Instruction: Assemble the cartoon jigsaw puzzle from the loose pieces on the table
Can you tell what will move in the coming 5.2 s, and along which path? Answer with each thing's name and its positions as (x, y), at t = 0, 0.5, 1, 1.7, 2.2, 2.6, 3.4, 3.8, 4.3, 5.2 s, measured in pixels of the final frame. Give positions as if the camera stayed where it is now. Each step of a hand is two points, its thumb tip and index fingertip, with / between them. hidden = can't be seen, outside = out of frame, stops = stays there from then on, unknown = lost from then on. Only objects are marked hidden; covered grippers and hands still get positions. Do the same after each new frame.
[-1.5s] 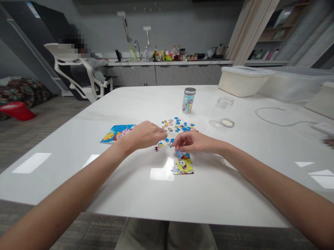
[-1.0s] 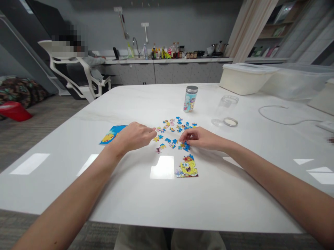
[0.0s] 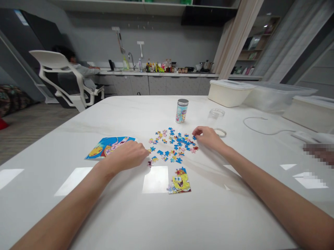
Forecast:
blue and orange puzzle piece: hidden hidden hidden hidden (190, 154) (194, 160) stops
left hand: (139, 153)/(137, 160) (140, 152)/(138, 160) (141, 153)/(139, 159) (142, 151)/(141, 158) (164, 153)/(165, 144) (163, 153)/(163, 143) (164, 153)/(165, 144) (164, 153)/(165, 145) (164, 154)/(165, 146) (163, 151)/(162, 147)
right hand: (199, 137)/(192, 136) (180, 143)/(172, 141) (160, 135)/(157, 135) (161, 133)/(160, 132) (192, 153)/(187, 156) (195, 160)/(192, 161) (191, 147)/(182, 146) (195, 139)/(188, 140) (203, 142)/(199, 143) (203, 141)/(201, 143)

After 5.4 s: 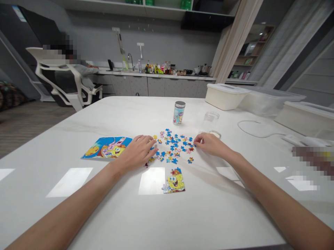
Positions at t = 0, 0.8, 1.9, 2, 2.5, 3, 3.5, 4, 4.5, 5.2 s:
left hand: (158, 149)/(157, 147) (142, 151)/(134, 158) (158, 160)/(152, 164) (158, 160)/(152, 164) (159, 159)/(151, 163) (158, 159)/(151, 164) (158, 158)/(150, 163) (158, 159)/(150, 163) (158, 159)/(150, 163) (142, 153)/(135, 158)

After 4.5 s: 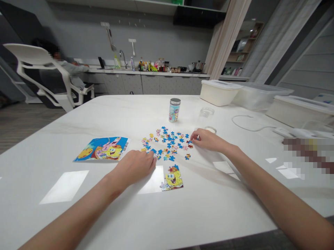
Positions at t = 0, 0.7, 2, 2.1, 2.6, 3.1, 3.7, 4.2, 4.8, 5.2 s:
left hand: (155, 157)/(147, 162) (138, 153)/(131, 158) (135, 154)/(139, 152) (135, 154)/(140, 152) (136, 155)/(139, 153) (139, 154)/(144, 150) (143, 151)/(144, 145) (142, 149)/(141, 145) stops
right hand: (194, 140)/(191, 141) (193, 140)/(190, 139) (192, 157)/(189, 159) (193, 157)/(190, 159) (198, 157)/(192, 160) (184, 151)/(179, 152) (178, 157)/(173, 160) (179, 152)/(176, 154) (180, 146)/(173, 144) (187, 140)/(182, 136)

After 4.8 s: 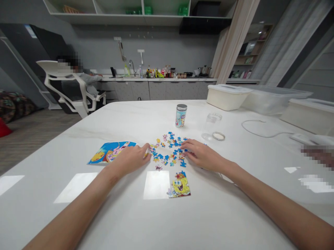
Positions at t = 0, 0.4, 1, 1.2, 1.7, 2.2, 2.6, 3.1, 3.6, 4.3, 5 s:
left hand: (148, 152)/(147, 148) (148, 153)/(148, 149) (151, 128)/(137, 128) (136, 116)/(126, 122) (155, 123)/(149, 127) (157, 134)/(157, 137) (157, 135)/(156, 138) (157, 135)/(156, 138) (157, 135)/(156, 138) (156, 133)/(156, 136) (161, 159)/(158, 166)
right hand: (187, 151)/(180, 150) (194, 146)/(189, 141) (196, 142)/(191, 139) (199, 141)/(194, 136) (197, 142)/(191, 138) (209, 139)/(198, 136) (210, 142)/(201, 140) (206, 145)/(201, 143) (204, 142)/(198, 140) (192, 143)/(191, 144) (196, 146)/(193, 147)

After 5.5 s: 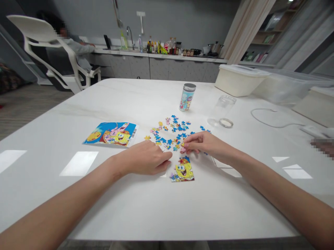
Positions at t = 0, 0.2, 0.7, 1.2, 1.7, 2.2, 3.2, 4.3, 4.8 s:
pink and yellow puzzle piece: (183, 149) (182, 150) (182, 153) (177, 159) (178, 158) (179, 155) (177, 155) (176, 157) (178, 159)
left hand: (169, 161)/(160, 163) (169, 162)/(160, 163) (169, 162)/(160, 163) (168, 161)/(160, 162) (168, 161)/(159, 162) (167, 161)/(159, 162) (174, 159)/(173, 159) (175, 158)/(172, 159) (172, 181)/(179, 179)
right hand: (181, 147)/(181, 149) (181, 148)/(181, 150) (181, 150)/(181, 152) (178, 157)/(175, 159) (178, 158)/(175, 156) (179, 154)/(174, 153) (178, 159)/(176, 152) (179, 158)/(176, 155) (180, 157)/(176, 159)

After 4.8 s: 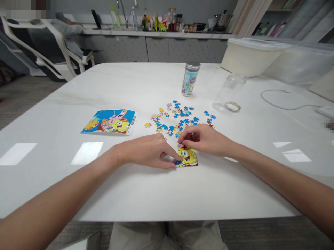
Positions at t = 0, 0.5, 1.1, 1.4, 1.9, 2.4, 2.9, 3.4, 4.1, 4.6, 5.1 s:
left hand: (175, 167)/(182, 165) (175, 167)/(181, 165) (175, 167)/(181, 165) (175, 167)/(181, 166) (174, 167)/(182, 166) (174, 167)/(180, 164) (171, 159)/(182, 151) (174, 159)/(181, 150) (156, 134)/(151, 128) (158, 136)/(160, 136) (159, 133)/(159, 135)
right hand: (183, 143)/(178, 146) (182, 141)/(178, 144) (189, 147)/(183, 153) (191, 149)/(184, 155) (189, 153)/(190, 157) (194, 139)/(192, 144) (213, 112)/(213, 121) (215, 114)/(218, 122) (216, 114)/(215, 118) (204, 120)/(206, 125) (200, 122)/(203, 126)

